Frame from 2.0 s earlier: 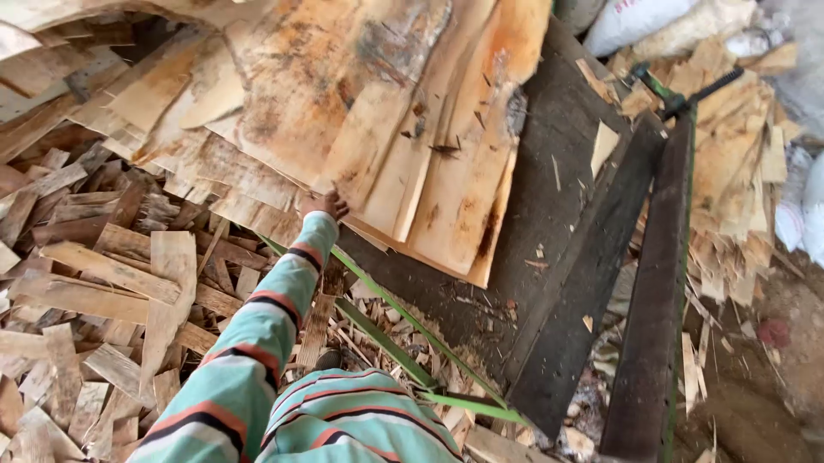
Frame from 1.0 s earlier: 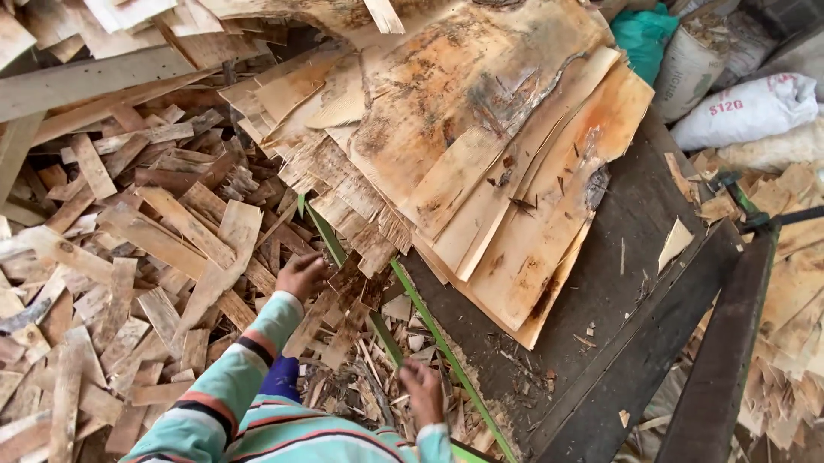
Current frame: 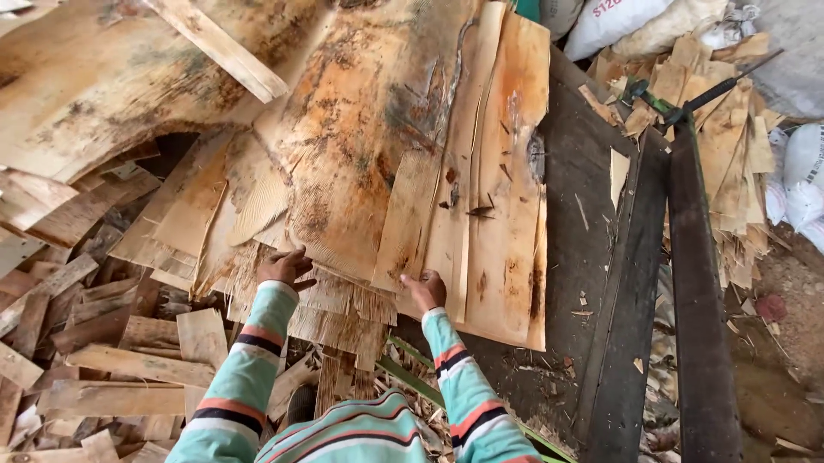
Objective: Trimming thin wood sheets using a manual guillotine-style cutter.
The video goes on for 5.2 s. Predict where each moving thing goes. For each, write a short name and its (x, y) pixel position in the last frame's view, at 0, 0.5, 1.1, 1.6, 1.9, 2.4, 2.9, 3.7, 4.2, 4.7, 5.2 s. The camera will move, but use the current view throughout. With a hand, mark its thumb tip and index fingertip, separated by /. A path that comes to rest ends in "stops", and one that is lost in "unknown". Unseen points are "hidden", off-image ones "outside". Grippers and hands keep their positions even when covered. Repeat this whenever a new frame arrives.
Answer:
large forked wood veneer sheet: (315, 71) (327, 75) (352, 187) (357, 220) (372, 211) (402, 212) (411, 228) (406, 207) (398, 211) (376, 225) (385, 269)
narrow rectangular wood strip: (216, 45) (216, 45) (216, 45) (216, 45) (216, 45) (216, 45) (216, 45) (336, 191) (367, 258) (362, 290) (354, 320)
wood strip with dark knot: (407, 219) (426, 209) (491, 352) (491, 370) (506, 372) (533, 375) (532, 364) (540, 371) (535, 366) (525, 373) (531, 391)
left hand: (302, 246)/(302, 250) (307, 226)/(317, 224) (374, 396)/(378, 399) (123, 366)/(146, 354) (156, 340)/(145, 330) (196, 374)/(203, 362) (207, 386)/(219, 373) (402, 227)/(392, 236) (405, 306)/(400, 299) (387, 358)/(380, 345) (379, 407)/(367, 399)
right hand: (402, 274)/(425, 272) (420, 251)/(414, 248) (497, 438)/(501, 410) (494, 411)/(496, 398) unknown

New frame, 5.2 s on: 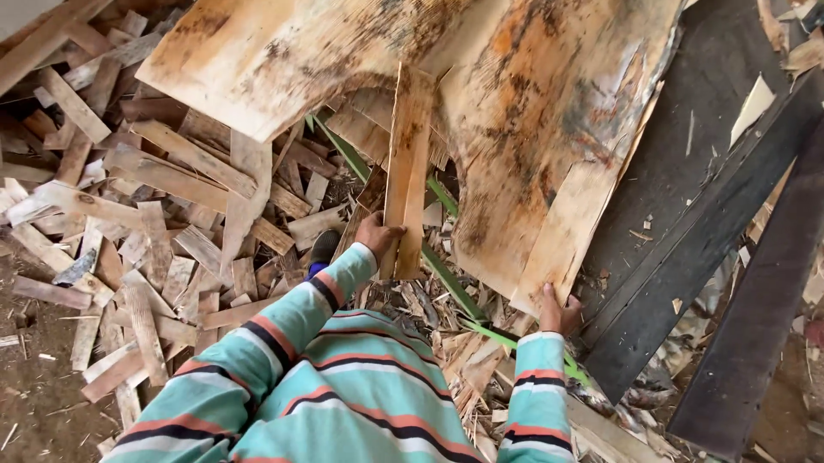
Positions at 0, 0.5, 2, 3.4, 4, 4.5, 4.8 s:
large forked wood veneer sheet: (463, 51) (474, 25) (486, 124) (461, 82) (535, 114) (594, 218) (594, 218)
narrow rectangular wood strip: (408, 167) outside hidden hidden hidden hidden hidden
wood strip with dark knot: (564, 238) (562, 238) (499, 288) (573, 337) (550, 409) (605, 365) (598, 350)
left hand: (403, 228)/(395, 221) outside (386, 250)/(390, 248) (365, 235)/(367, 216) (511, 275)/(511, 242) (523, 337)/(533, 325) (523, 374)/(521, 361)
right hand: (547, 283)/(566, 293) (542, 283)/(561, 293) (425, 324)/(488, 314) (558, 407)/(580, 389) (535, 412)/(534, 401) (550, 420)/(548, 403) (561, 417)/(564, 403)

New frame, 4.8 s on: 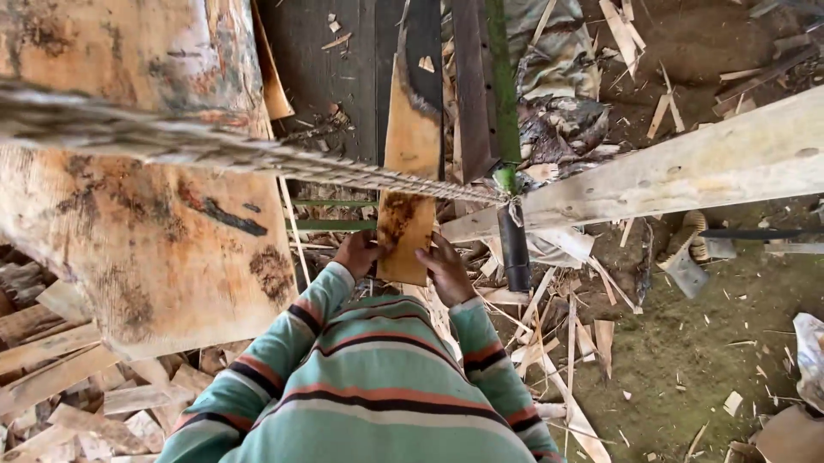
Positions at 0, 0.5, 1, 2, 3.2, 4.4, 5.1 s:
wood strip with dark knot: (409, 174) (423, 113) (427, 88) (359, 130) (369, 112) (425, 86) (424, 80)
green cutter blade arm with black handle: (487, 77) (486, 66) (487, 59) (471, 74) (469, 87) (485, 67) (469, 75)
left hand: (389, 249)/(385, 241) (415, 168)/(394, 165) (419, 144)/(396, 138) (333, 178)/(331, 174) (325, 104)/(318, 81) (415, 130)/(394, 99) (415, 135)/(402, 93)
right hand: (418, 255)/(428, 237) (497, 238)/(513, 207) (506, 224)/(519, 192) (482, 242)/(496, 223) (469, 238)/(486, 223) (490, 223)/(514, 196) (477, 224)/(490, 200)

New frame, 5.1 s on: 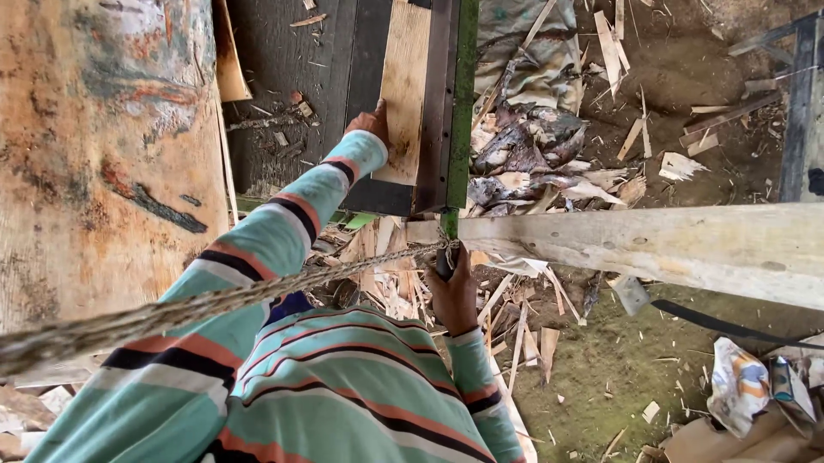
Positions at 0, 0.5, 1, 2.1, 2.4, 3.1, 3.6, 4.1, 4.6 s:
wood strip with dark knot: (403, 87) (401, 90) (388, 103) (195, 228) (100, 300) outside outside outside (338, 162)
green cutter blade arm with black handle: (448, 103) (471, 94) (443, 101) (414, 74) (383, 71) (388, 50) (422, 98) (429, 54) (417, 114)
left hand: (385, 146)/(378, 98) (388, 149)/(375, 97) (367, 115)/(362, 139) (249, 269)/(246, 249) (178, 298)/(187, 294) (24, 391)/(84, 342) outside (144, 350)/(154, 339) (342, 197)/(344, 187)
right hand: (430, 268)/(448, 243) (463, 272)/(484, 242) (419, 286)/(441, 264) (427, 283)/(444, 275) (420, 281)/(434, 272) (442, 265)/(454, 258) (450, 243)/(462, 240) (452, 261)/(465, 253) (404, 294)/(430, 262)

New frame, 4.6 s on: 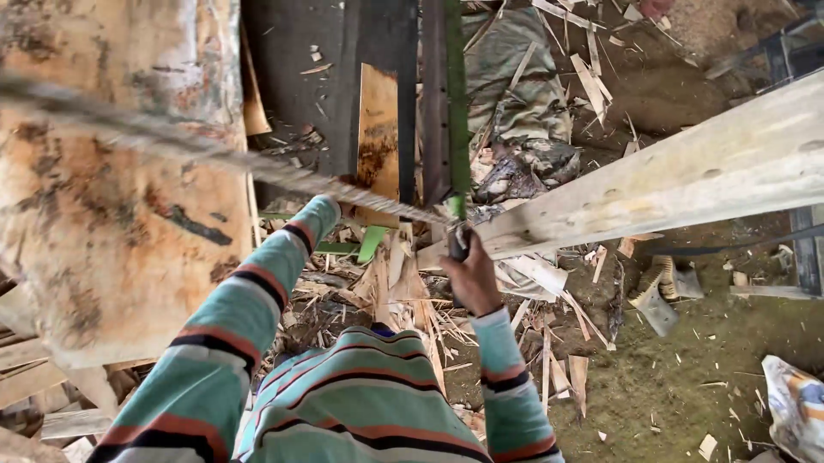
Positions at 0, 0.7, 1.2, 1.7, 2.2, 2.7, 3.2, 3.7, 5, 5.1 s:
large forked wood veneer sheet: (97, 167) (97, 167) (97, 167) (97, 167) (97, 167) (97, 167) (16, 145) outside (116, 124) (130, 134)
wood strip with dark knot: (377, 144) (402, 110) (403, 104) (402, 95) (326, 123) outside outside stops
green cutter blade arm with black handle: (444, 96) (448, 87) (434, 95) (435, 102) (435, 86) (431, 43) (415, 41) (366, 32) stops
left hand: (375, 195)/(376, 189) (399, 173)/(379, 132) (399, 164)/(386, 126) (405, 159)/(389, 117) (341, 195)/(329, 178) (8, 300)/outside (80, 300)/(68, 309) (38, 301)/(58, 294) (237, 302)/(244, 300) (242, 301)/(248, 299)
right hand: (440, 257)/(462, 231) (446, 242)/(456, 231) (433, 251)/(450, 228) (424, 254)/(440, 231) (421, 264)/(436, 251) (449, 255)/(466, 239) (440, 264)/(459, 253) (340, 299)/(349, 277) (345, 257)/(346, 247) (349, 260)/(350, 248)

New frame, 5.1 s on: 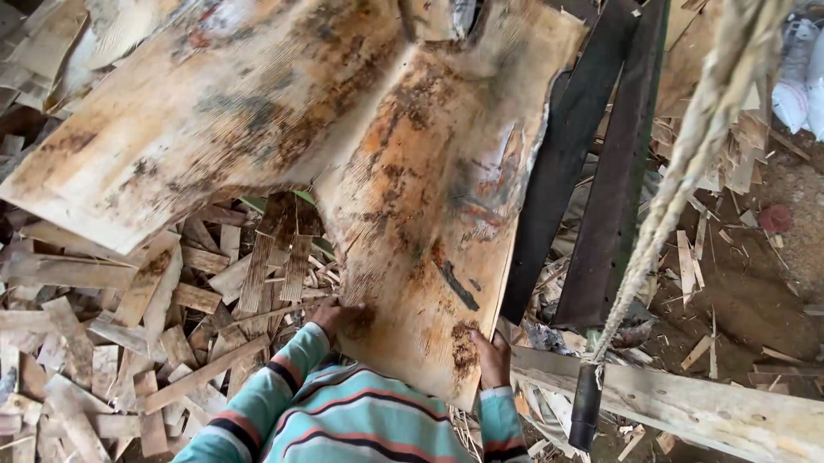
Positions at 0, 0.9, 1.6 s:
large forked wood veneer sheet: (354, 122) (387, 98) (377, 114)
left hand: (360, 304)/(362, 303) (361, 266)/(368, 260) (368, 272)/(378, 269)
right hand: (476, 329)/(478, 316) (468, 348)/(467, 341) (475, 339)/(478, 332)

